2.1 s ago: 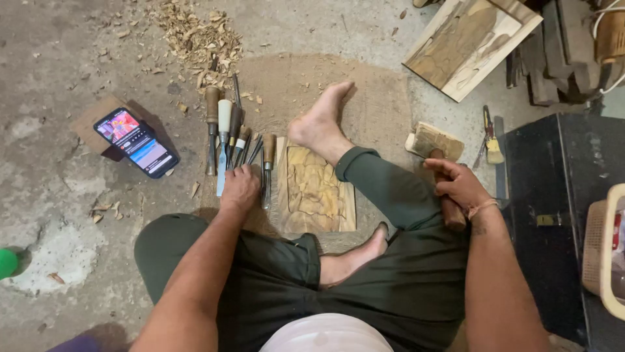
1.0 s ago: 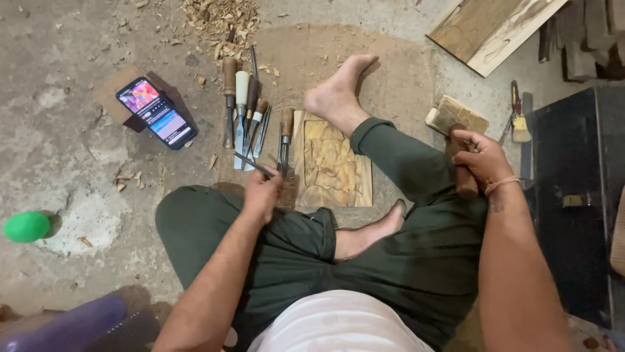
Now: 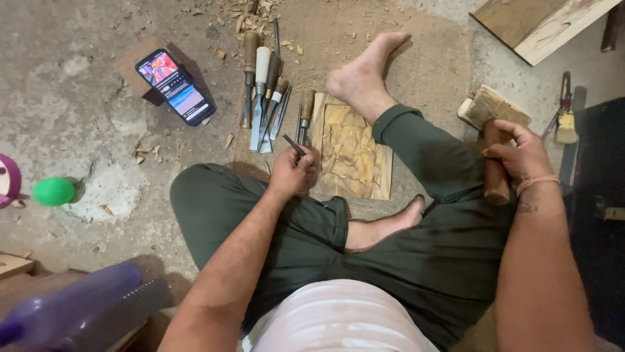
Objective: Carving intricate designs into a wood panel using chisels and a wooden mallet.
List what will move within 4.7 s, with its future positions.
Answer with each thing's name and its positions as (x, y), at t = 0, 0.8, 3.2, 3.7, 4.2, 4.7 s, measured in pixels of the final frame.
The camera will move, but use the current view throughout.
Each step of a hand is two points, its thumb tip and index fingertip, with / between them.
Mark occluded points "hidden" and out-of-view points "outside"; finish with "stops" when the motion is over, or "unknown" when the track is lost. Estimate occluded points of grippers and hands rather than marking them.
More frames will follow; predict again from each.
wooden mallet: (493, 123) (555, 97) hidden (404, 253) (428, 275) (448, 293)
thin all-metal chisel: (296, 148) (296, 177) (298, 158) (305, 157) (296, 151) (293, 150)
left hand: (311, 158)/(309, 159) (311, 182)/(314, 186) (304, 165)/(308, 156) (314, 161)/(317, 164) (302, 152)/(307, 154) (296, 146)/(303, 146)
right hand: (486, 151)/(492, 125) (521, 143)/(533, 124) unknown

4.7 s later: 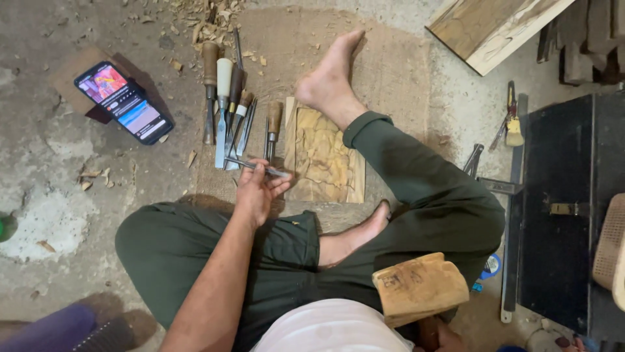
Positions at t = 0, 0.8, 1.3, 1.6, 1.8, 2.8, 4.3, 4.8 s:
wooden mallet: (421, 291) (404, 285) (402, 284) (402, 285) (404, 285) (398, 257) (301, 168) (343, 108)
thin all-metal chisel: (257, 168) (266, 166) (266, 166) (263, 165) (261, 164) (273, 167) hidden (282, 168)
left hand: (260, 164)/(267, 163) (278, 169)/(283, 166) (281, 170)/(283, 174) (281, 170)/(283, 174) (271, 164)/(274, 165) (283, 170)/(283, 172) (292, 191)/(291, 181) (288, 177)/(287, 174)
right hand: (419, 345)/(427, 310) (412, 341)/(417, 314) (413, 344)/(419, 311) (411, 344)/(417, 315) (413, 344)/(418, 313) (412, 324)/(413, 286) (346, 220)/(323, 179) (352, 209)/(366, 165)

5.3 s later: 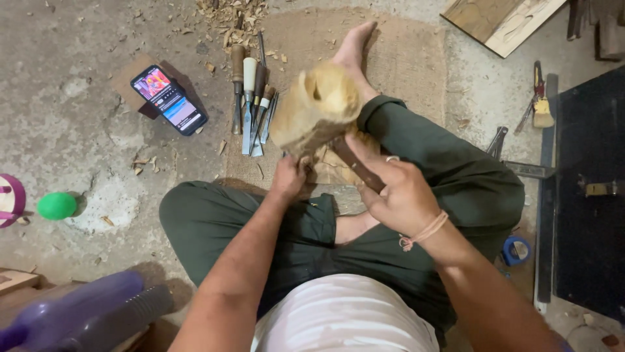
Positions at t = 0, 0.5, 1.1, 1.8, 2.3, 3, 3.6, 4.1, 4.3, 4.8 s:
wooden mallet: (322, 117) (331, 150) (487, 204) (480, 202) (472, 199) (329, 156) (325, 153) (337, 142) (338, 133) (331, 159)
thin all-metal chisel: hidden hidden (279, 160) (290, 162) (296, 163) hidden hidden hidden hidden hidden
left hand: (305, 163)/(303, 163) (314, 176)/(313, 164) (291, 159)/(289, 156) (305, 166)/(305, 164) (308, 169)/(308, 167) (325, 182)/(320, 168) (325, 183)/(321, 169) (327, 178)/(318, 170) (322, 176)/(324, 157) (335, 175)/(334, 155)
right hand: (361, 189)/(349, 137) (369, 210)/(353, 164) (473, 258)/(500, 220) (470, 255)/(496, 215) (467, 256)/(490, 216) (379, 207)/(355, 170) (361, 203)/(352, 169) (369, 203)/(367, 167) (372, 208)/(372, 161) (371, 218)/(360, 179)

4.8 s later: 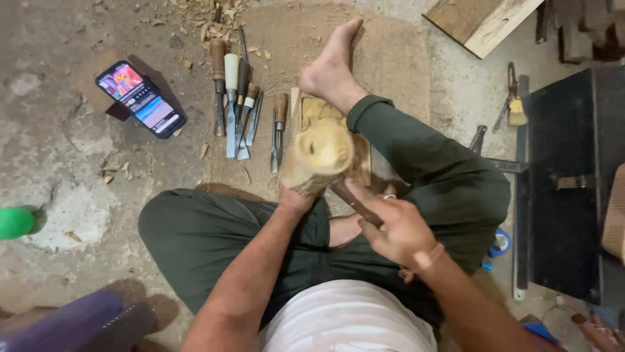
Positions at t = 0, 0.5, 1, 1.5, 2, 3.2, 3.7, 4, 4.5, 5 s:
wooden mallet: (321, 161) (335, 155) (346, 147) (364, 123) (383, 128) (357, 148) (363, 143) (425, 97) (406, 108) (392, 118)
left hand: (323, 174)/(321, 155) (327, 181)/(326, 164) (329, 174)/(329, 165) (326, 171)/(331, 160) (329, 171)/(330, 166) (341, 175)/(344, 157) (344, 169)/(344, 162) (335, 162)/(336, 162) (333, 168)/(335, 165) (336, 167)/(340, 155)
right hand: (366, 219)/(353, 180) (375, 209)/(367, 164) (384, 197)/(388, 158) (388, 193)/(389, 162) (391, 197)/(403, 162) (391, 205)/(386, 165) (400, 195)/(402, 155) (424, 196)/(444, 145) (418, 202)/(432, 153) (418, 208)/(423, 160)

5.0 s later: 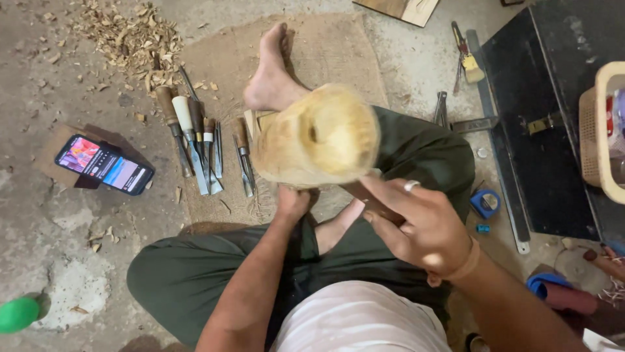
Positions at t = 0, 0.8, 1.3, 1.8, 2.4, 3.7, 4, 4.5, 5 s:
wooden mallet: (320, 142) (330, 146) (378, 149) (365, 157) (334, 176) (376, 147) (352, 169) (363, 169) (398, 159)
thin all-metal chisel: hidden hidden (306, 173) (300, 181) hidden hidden hidden hidden (323, 173)
left hand: (308, 185)/(310, 173) (326, 182)/(321, 176) (311, 186)/(312, 182) (307, 188)/(309, 186) (341, 190)/(336, 171) (329, 189)/(333, 175) (345, 188)/(342, 172) (342, 186)/(340, 174) (332, 177)/(330, 177)
right hand: (368, 220)/(356, 176) (374, 202)/(369, 163) (387, 207)/(383, 189) unknown

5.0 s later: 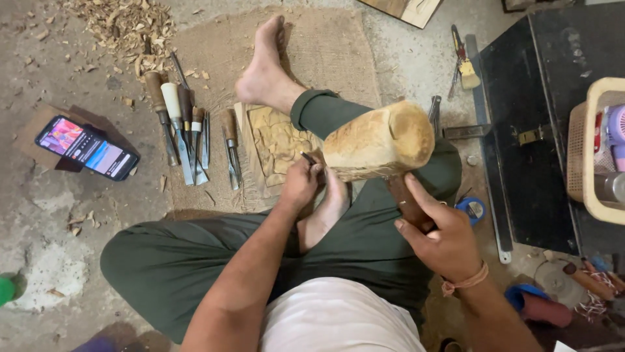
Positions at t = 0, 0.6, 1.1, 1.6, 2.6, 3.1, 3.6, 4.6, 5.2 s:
wooden mallet: (382, 149) (361, 175) (406, 170) (408, 174) (403, 170) (404, 170) (321, 235) (289, 229) (277, 264)
thin all-metal chisel: (311, 160) (287, 166) (198, 182) (174, 158) (218, 170) stops
thin dark all-metal chisel: (230, 163) (230, 163) (230, 163) (230, 163) (216, 188) (275, 207) hidden hidden (281, 200)
left hand: (319, 165)/(317, 165) (297, 172)/(295, 164) (211, 179)/(209, 172) (196, 169)/(193, 164) (250, 191)/(246, 189) (287, 194)/(282, 188) (292, 200)/(290, 191) (289, 189)/(288, 181) (290, 186)/(288, 182)
right hand: (399, 225)/(409, 177) (384, 243)/(388, 199) (415, 229)/(423, 180) (412, 233)/(426, 187) (406, 228)/(419, 184) (408, 229)/(421, 184) (385, 241)/(365, 225) (348, 229)/(305, 237) (340, 248)/(301, 257)

